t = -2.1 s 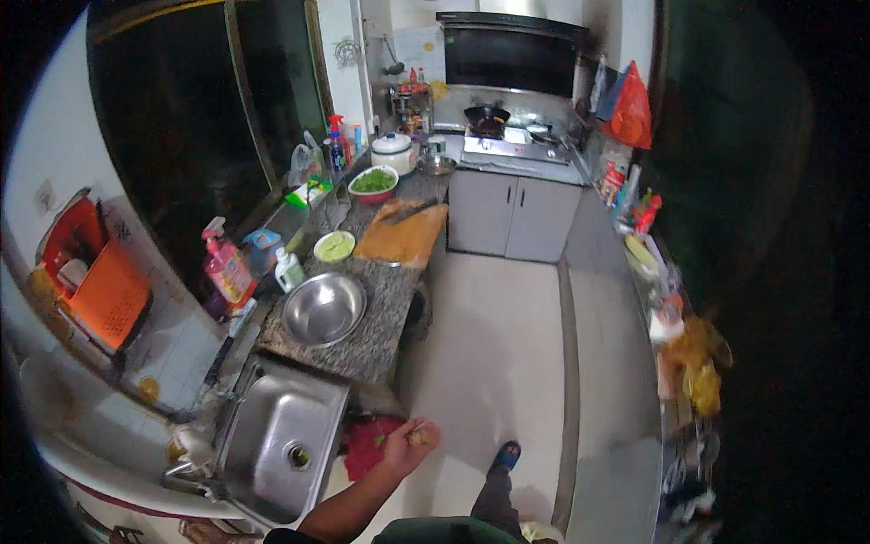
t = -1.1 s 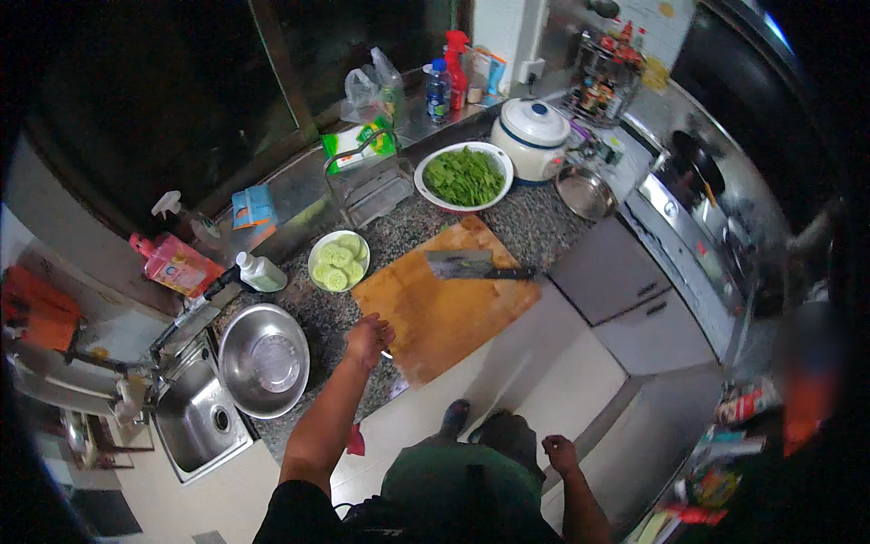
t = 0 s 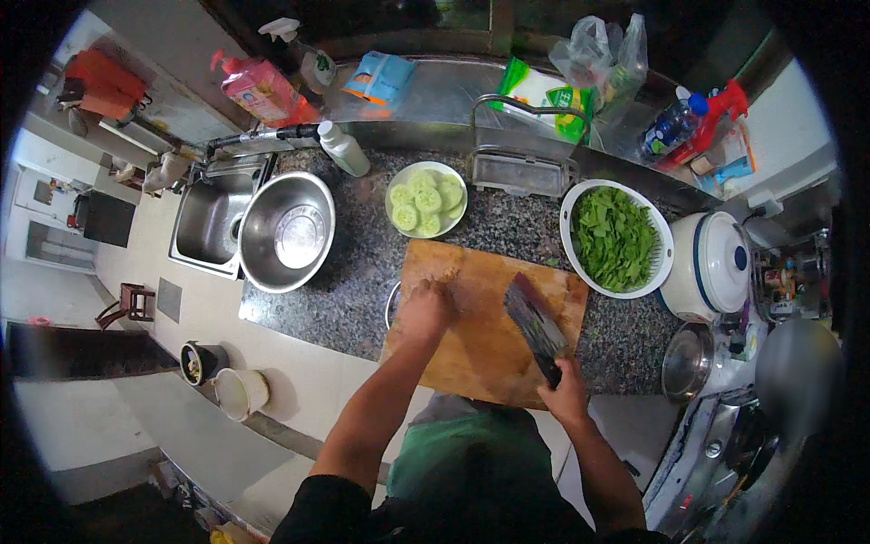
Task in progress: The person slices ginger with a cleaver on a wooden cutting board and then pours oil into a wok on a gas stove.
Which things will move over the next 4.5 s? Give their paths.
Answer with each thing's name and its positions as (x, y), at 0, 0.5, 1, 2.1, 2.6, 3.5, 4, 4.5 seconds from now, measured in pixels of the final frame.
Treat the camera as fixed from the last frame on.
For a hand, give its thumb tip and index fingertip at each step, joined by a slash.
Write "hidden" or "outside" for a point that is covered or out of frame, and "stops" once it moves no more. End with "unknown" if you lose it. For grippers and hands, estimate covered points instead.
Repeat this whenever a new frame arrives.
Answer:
cleaver with black handle: (536, 329) (517, 348) (460, 370) (461, 378) (464, 379) (470, 377) (471, 372) (499, 381)
small ginger pieces: (443, 277) (421, 345) (427, 350) stops
left hand: (448, 295)/(440, 291) (418, 358)/(426, 346) (428, 387)/(432, 370) (436, 386)/(439, 366) (436, 387)/(440, 362) (439, 385)/(434, 361) (446, 381)/(435, 363) (444, 379)/(434, 361)
right hand: (543, 384)/(556, 364) (530, 407)/(538, 393) (499, 409)/(498, 387) (497, 419)/(496, 399) (503, 414)/(502, 400) (512, 408)/(512, 393) (514, 394)/(510, 378) (545, 408)/(544, 391)

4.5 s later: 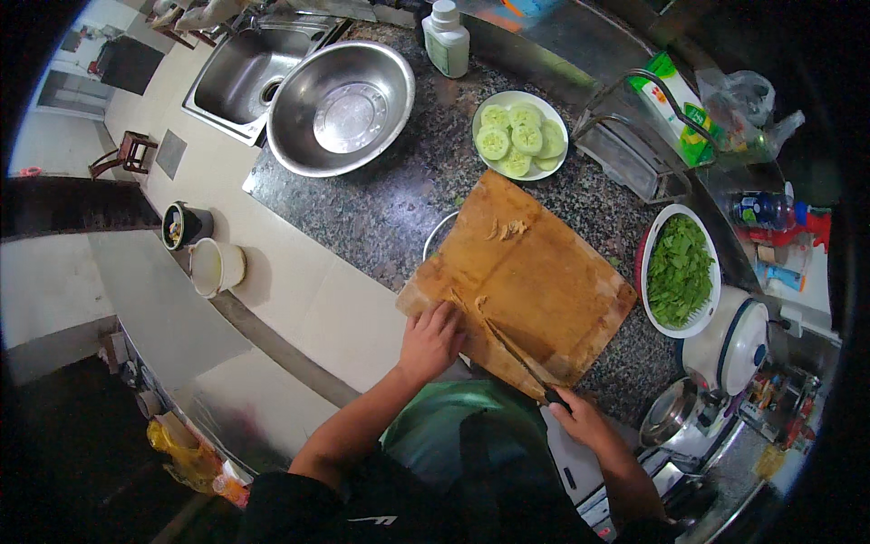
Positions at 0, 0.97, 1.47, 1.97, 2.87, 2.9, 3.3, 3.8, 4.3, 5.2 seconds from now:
cleaver with black handle: (521, 362) (499, 343) (537, 352) (481, 342) (478, 337) (478, 338) (477, 345) (479, 343) (476, 342) (470, 343)
small ginger pieces: (454, 301) (454, 301) (479, 299) (479, 299) (456, 297) (456, 296) (458, 298) (458, 300) (456, 305) (450, 294)
left hand: (460, 336)/(459, 313) (446, 329)/(454, 308) (502, 239)/(496, 230) (418, 296)/(420, 287) (446, 306)/(448, 299) (446, 307)/(450, 300) (447, 310)/(455, 297) (452, 306)/(455, 306) (447, 305)/(454, 306) (449, 296)/(453, 299)
right hand: (553, 407)/(555, 387) (528, 405)/(530, 384) (541, 415)/(543, 398) (497, 406)/(501, 380) (490, 399)/(492, 379) (490, 399)/(492, 379) (492, 401)/(495, 381) (493, 401)/(490, 387) (485, 403)/(490, 382) (481, 401)/(493, 376)

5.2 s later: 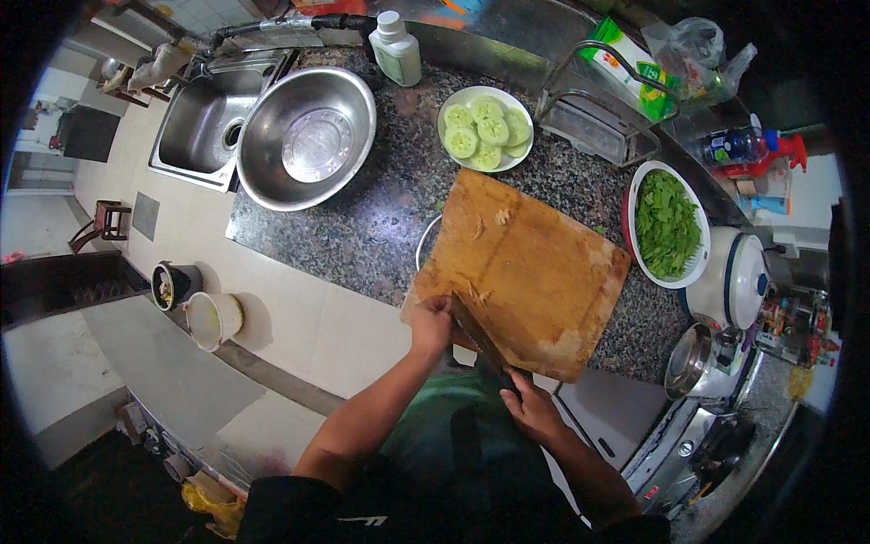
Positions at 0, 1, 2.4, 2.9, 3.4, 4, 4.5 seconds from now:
cleaver with black handle: (480, 340) (485, 342) (495, 330) (488, 334) (499, 335) (530, 328) (550, 298)
small ginger pieces: (450, 298) (456, 304) (453, 307) (461, 300) (479, 292) stops
ginger chunk: (503, 215) (503, 215) (503, 215) (503, 215) (503, 215) (501, 217) (483, 285)
left hand: (449, 299)/(453, 302) (458, 308)/(462, 311) (447, 322)/(448, 316) (450, 330)/(464, 308) (451, 330)/(459, 311) (499, 224)/(493, 218) (472, 286)/(478, 285)
right hand: (505, 393)/(510, 367) (510, 396)/(511, 373) (518, 387)/(516, 376) (510, 388)/(510, 372) (511, 384)/(515, 361) (531, 390)/(544, 366) (543, 353)/(560, 332)

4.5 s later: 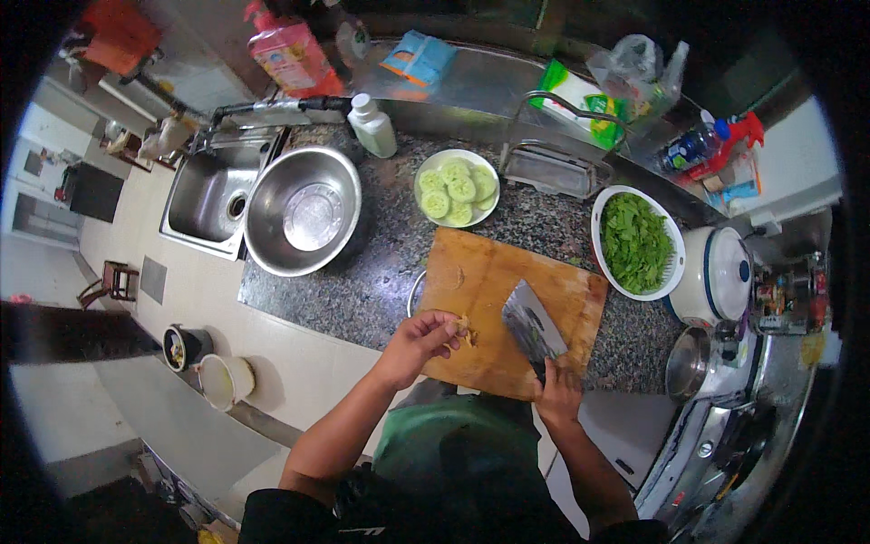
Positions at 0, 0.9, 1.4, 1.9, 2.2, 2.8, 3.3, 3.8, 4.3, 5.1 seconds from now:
ginger chunk: (461, 324) (427, 361) (450, 367) (437, 373) (445, 364) (462, 363) (463, 374) (466, 372) stops
left hand: (452, 326)/(458, 325) (423, 365)/(425, 364) (449, 377)/(444, 363) (437, 375)/(432, 372) (441, 365)/(441, 361) (450, 368)/(454, 367) (450, 366)/(450, 365) (456, 368)/(460, 372) stops
right hand: (536, 381)/(549, 360) (493, 342)/(495, 340) (463, 367)/(462, 357) (491, 349)/(491, 348) (485, 348)/(487, 340) (472, 367)/(469, 369) (481, 386)/(472, 376) (484, 379)/(480, 378) (476, 371)/(476, 365) (475, 371)/(472, 365)

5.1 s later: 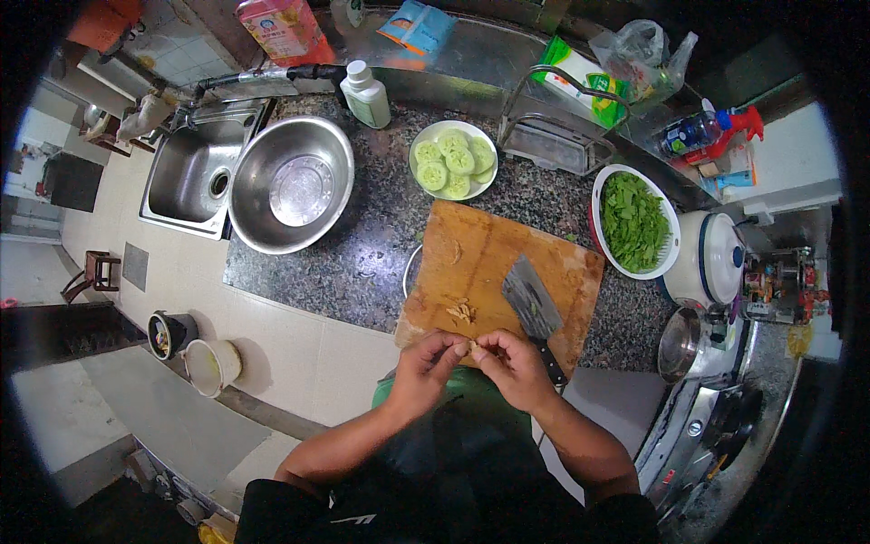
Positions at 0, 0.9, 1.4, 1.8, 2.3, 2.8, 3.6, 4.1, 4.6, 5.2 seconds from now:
ginger chunk: (472, 345) (504, 494) hidden hidden hidden hidden hidden hidden hidden hidden
left hand: (460, 348)/(463, 346) (418, 322)/(414, 325) (440, 308)/(432, 307) (429, 327)/(424, 326) (446, 364)/(439, 359) (512, 393)/(516, 381) (470, 407)/(466, 396) (426, 419)/(417, 410) (351, 453)/(344, 450) (325, 462)/(332, 458)
right hand: (480, 351)/(476, 344) (506, 488)/(510, 486) (538, 540)/(547, 539) (559, 522)/(573, 524) (517, 393)/(528, 391) (551, 432)/(552, 428) (529, 468)/(532, 464) (570, 438)/(567, 437) (491, 385)/(498, 382) (360, 363)/(371, 357)

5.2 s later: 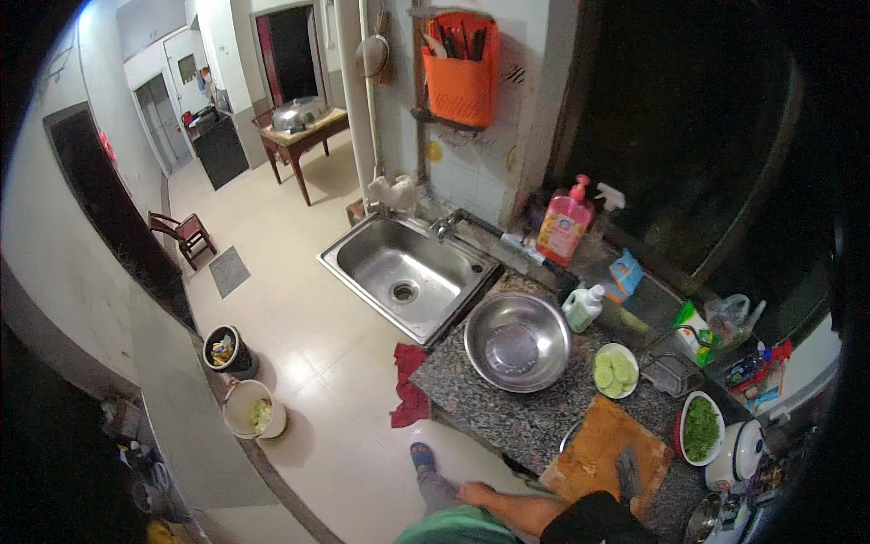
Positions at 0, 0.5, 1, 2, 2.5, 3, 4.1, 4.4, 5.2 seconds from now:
left hand: outside (299, 497)/(299, 495) (299, 449)/(294, 451) (461, 352)/(465, 357) (451, 327)/(450, 335) (444, 428)/(438, 427) outside outside outside
right hand: (456, 496)/(464, 495) (412, 450)/(423, 454) (431, 523)/(436, 529) outside (436, 536)/(431, 540) outside outside outside unknown

